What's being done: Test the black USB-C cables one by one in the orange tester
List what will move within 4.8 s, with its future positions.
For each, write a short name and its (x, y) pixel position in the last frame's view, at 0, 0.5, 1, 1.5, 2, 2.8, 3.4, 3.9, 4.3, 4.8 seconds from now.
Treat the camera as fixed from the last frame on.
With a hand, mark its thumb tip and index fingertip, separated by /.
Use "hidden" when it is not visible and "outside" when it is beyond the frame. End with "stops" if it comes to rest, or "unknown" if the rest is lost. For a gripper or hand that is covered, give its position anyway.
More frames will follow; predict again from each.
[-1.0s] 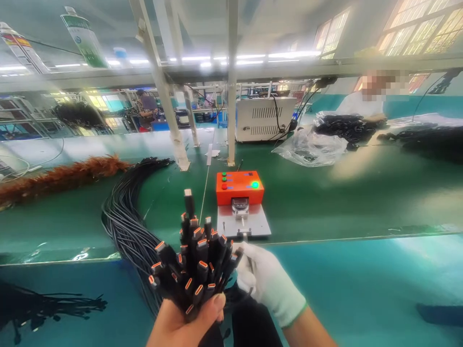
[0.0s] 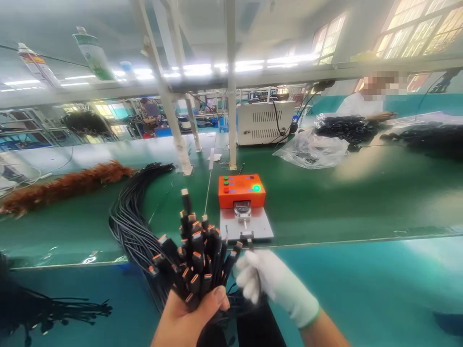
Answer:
bundle of black USB-C cables: (195, 264) (204, 258) (199, 265) (193, 268) (205, 261) (207, 257) (208, 255) (217, 259) (207, 257) (201, 262)
black USB-C cable: hidden hidden hidden hidden (242, 264) (246, 254) (246, 253) hidden hidden hidden
black USB-C cable: hidden hidden hidden hidden hidden hidden hidden (243, 260) (251, 255) (248, 255)
left hand: (224, 279)/(222, 289) (229, 275)/(225, 270) (229, 280)/(217, 247) (227, 281)/(216, 260) (232, 277)/(227, 271) (239, 270)/(233, 258) (234, 271)/(231, 258) (240, 276)/(236, 262) (236, 275)/(232, 269) (233, 275)/(221, 246)
right hand: (245, 249)/(244, 266) (250, 249)/(243, 256) (246, 244)/(242, 251) (245, 240)/(242, 246) (256, 259)/(250, 257) (244, 246)/(242, 252) (243, 246)/(243, 259) (246, 260)/(237, 262) (246, 243)/(248, 256) (245, 240)/(245, 254)

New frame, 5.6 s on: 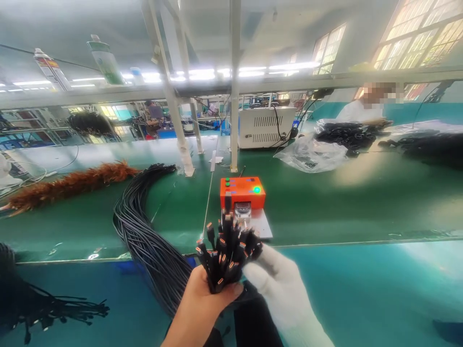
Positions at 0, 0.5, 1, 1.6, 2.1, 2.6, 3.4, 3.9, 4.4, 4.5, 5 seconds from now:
bundle of black USB-C cables: (226, 256) (202, 249) (206, 253) (205, 253) (209, 253) (209, 255) (209, 259) (202, 259) (214, 254) (221, 256) (215, 255)
black USB-C cable: (254, 253) (254, 253) (253, 257) (253, 255) (255, 258) (268, 275) (249, 255) (249, 254) (268, 269) hidden hidden
black USB-C cable: hidden hidden hidden hidden hidden hidden hidden hidden (249, 238) (254, 241) (257, 245)
left hand: (244, 280)/(241, 258) (228, 264)/(224, 265) (232, 269)/(223, 243) (233, 268)/(224, 244) (235, 269)/(229, 258) (233, 273)/(226, 270) (234, 275)/(227, 254) (227, 272)/(224, 259) (230, 274)/(225, 275) (235, 278)/(230, 272) (231, 270)/(228, 265)
right hand: (246, 263)/(237, 252) (250, 242)/(248, 249) (247, 248)/(245, 255) (246, 244)/(247, 251) (251, 250)/(249, 257) (258, 270)/(251, 274) (245, 241)/(244, 250) (242, 241)/(241, 247) (279, 245)/(270, 241) (268, 245)/(256, 236) (246, 254)/(244, 253)

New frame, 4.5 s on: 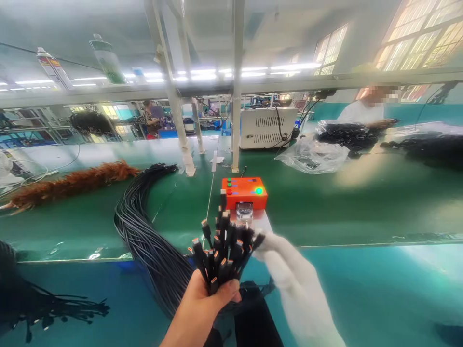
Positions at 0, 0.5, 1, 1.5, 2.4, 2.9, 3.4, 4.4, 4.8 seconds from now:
bundle of black USB-C cables: (223, 256) (217, 256) (197, 255) (196, 259) (216, 258) (201, 254) (209, 258) (223, 254) (212, 255)
black USB-C cable: (257, 242) (260, 246) (252, 256) (251, 256) hidden hidden hidden hidden hidden
black USB-C cable: hidden hidden (233, 227) (237, 230) (258, 244) (262, 259) (251, 257) hidden hidden
left hand: (237, 279)/(233, 273) (233, 271)/(230, 266) (225, 266)/(225, 266) (226, 271)/(226, 269) (235, 276)/(229, 266) (230, 266)/(229, 266) (234, 271)/(231, 267) (240, 275)/(236, 269) (235, 268)/(234, 270)
right hand: (271, 247)/(259, 237) (249, 256)/(246, 254) (249, 244)/(250, 253) (249, 240)/(250, 249) (270, 248)/(264, 245) (257, 242)/(259, 258) (247, 241)/(247, 251) (251, 256)/(242, 249) (248, 246)/(246, 256)

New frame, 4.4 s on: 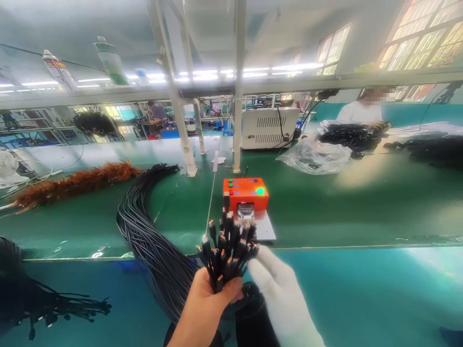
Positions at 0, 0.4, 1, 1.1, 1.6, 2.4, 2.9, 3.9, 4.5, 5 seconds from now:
bundle of black USB-C cables: (224, 254) (214, 255) (209, 258) (209, 257) (214, 251) (207, 251) (206, 254) (200, 253) (204, 253) (208, 252)
black USB-C cable: hidden hidden hidden hidden (242, 246) (251, 255) (250, 253) hidden hidden hidden
black USB-C cable: hidden hidden hidden hidden hidden hidden hidden (258, 257) (253, 255) (248, 261)
left hand: (241, 276)/(237, 270) (236, 268)/(235, 270) (233, 269)/(232, 268) (232, 268)/(232, 269) (233, 268)/(231, 269) (232, 262)/(232, 261) (230, 261)/(230, 259) (227, 262)/(228, 264) (228, 261)/(229, 264) (233, 264)/(229, 260)
right hand: (252, 256)/(243, 249) (249, 247)/(248, 256) (248, 239)/(244, 248) (247, 239)/(245, 247) (260, 258)/(262, 255) (250, 241)/(246, 250) (249, 238)/(245, 246) (254, 247)/(249, 258) (250, 241)/(245, 248) (247, 252)/(248, 264)

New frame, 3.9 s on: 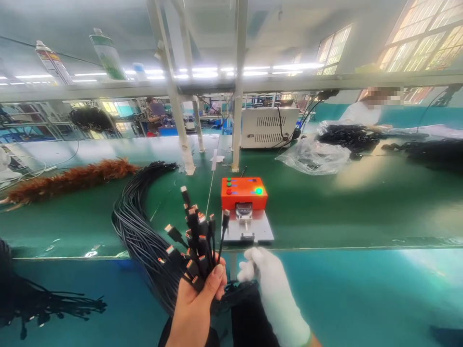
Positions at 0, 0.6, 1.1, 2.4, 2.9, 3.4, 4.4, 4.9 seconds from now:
bundle of black USB-C cables: (197, 254) (200, 254) (205, 253) (202, 257) (205, 255) (206, 258) (204, 254) (219, 258)
black USB-C cable: (255, 258) (250, 256) (246, 261) hidden hidden hidden hidden hidden
black USB-C cable: hidden hidden (239, 232) (251, 259) (252, 266) hidden hidden hidden
black USB-C cable: hidden hidden hidden hidden (238, 238) (262, 252) (249, 254) hidden
black USB-C cable: hidden hidden hidden hidden hidden hidden (233, 242) (249, 249)
left hand: (224, 263)/(225, 266) (225, 263)/(226, 265) (230, 266)/(226, 262) (225, 267)/(225, 267) (226, 267)/(225, 266) (228, 265)/(226, 264) (225, 265)/(225, 264) (240, 272)/(236, 271)
right hand: (251, 247)/(246, 258) (247, 242)/(242, 249) (245, 253)/(245, 265) (247, 240)/(242, 249) (249, 256)/(253, 269) (258, 242)/(251, 254) (247, 243)/(242, 250) (250, 251)/(244, 247)

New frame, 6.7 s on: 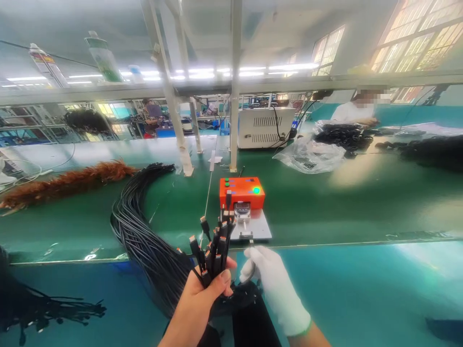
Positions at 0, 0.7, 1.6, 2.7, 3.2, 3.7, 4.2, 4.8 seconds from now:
left hand: (229, 267)/(232, 265) (231, 271)/(233, 268) (233, 273)/(233, 268) stops
right hand: (249, 248)/(247, 256) (246, 237)/(240, 246) (249, 242)/(242, 245) (245, 241)/(247, 248) (244, 239)/(245, 245) (244, 239)/(245, 246) (246, 245)/(244, 254) (244, 244)/(242, 251)

